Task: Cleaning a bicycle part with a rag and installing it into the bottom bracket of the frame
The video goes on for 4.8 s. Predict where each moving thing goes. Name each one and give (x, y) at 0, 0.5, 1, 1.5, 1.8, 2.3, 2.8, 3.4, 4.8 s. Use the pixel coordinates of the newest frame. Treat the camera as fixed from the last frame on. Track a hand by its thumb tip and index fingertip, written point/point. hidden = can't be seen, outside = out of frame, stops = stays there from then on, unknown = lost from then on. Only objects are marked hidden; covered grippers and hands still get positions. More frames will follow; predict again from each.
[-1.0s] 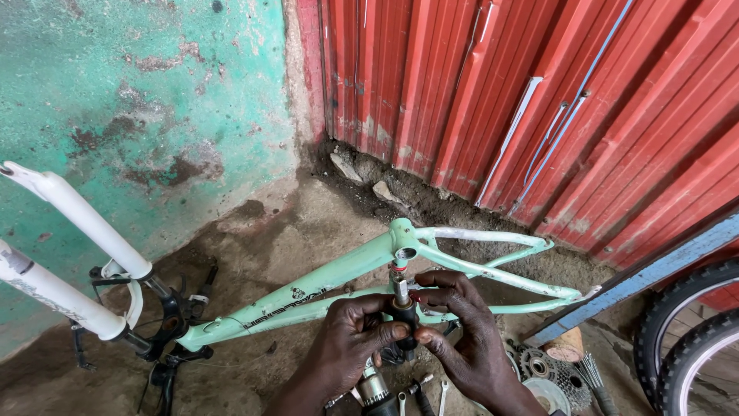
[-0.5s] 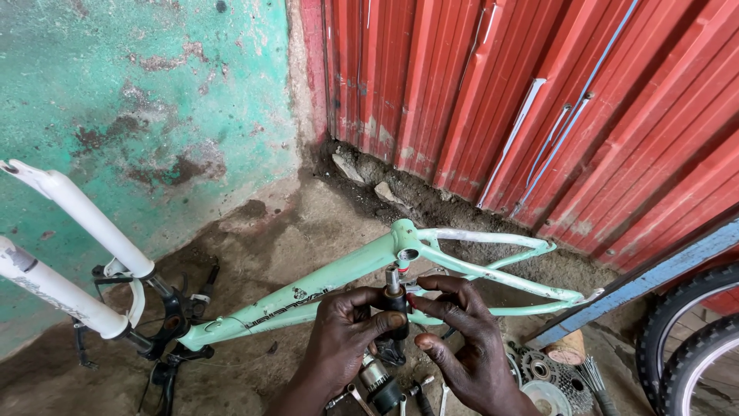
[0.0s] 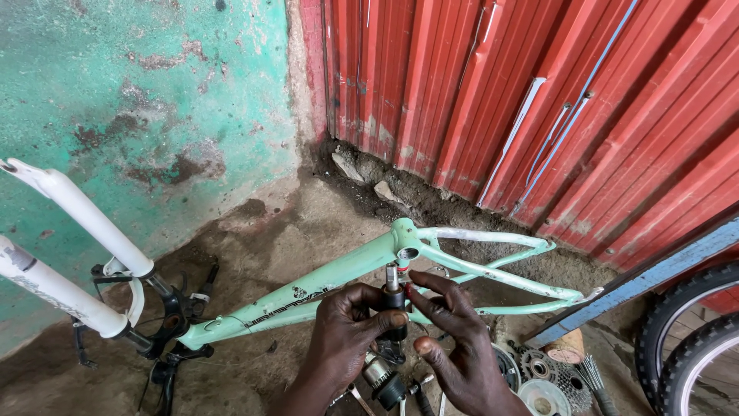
left hand: (403, 325)/(392, 308) (404, 323)/(388, 310) (402, 319)/(392, 309) (391, 302)/(392, 298) (387, 295)/(390, 300) (392, 302)/(396, 298) (401, 309)/(390, 305) (404, 315)/(403, 302) (404, 316)/(403, 304)
right hand: (412, 338)/(401, 288) (437, 343)/(397, 289) (430, 318)/(409, 291) (440, 308)/(408, 293) (421, 307)/(412, 287) (409, 320)/(417, 277) (407, 325)/(435, 269) (391, 345)/(425, 266) (431, 344)/(386, 287)

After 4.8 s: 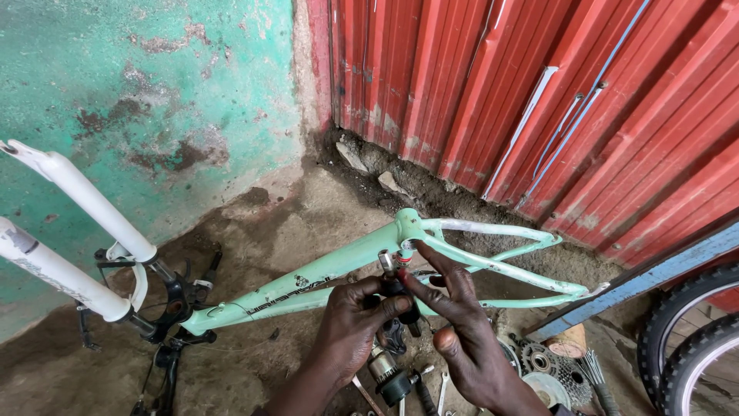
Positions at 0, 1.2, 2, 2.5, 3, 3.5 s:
left hand: (409, 306)/(407, 294) (408, 298)/(402, 297) (408, 303)/(409, 298) (410, 309)/(405, 307) (410, 305)/(395, 306) (411, 308)/(401, 296)
right hand: (437, 334)/(391, 277) (400, 314)/(446, 255) (453, 305)/(402, 261) (413, 337)/(396, 269) (429, 321)/(408, 264) (428, 324)/(403, 266)

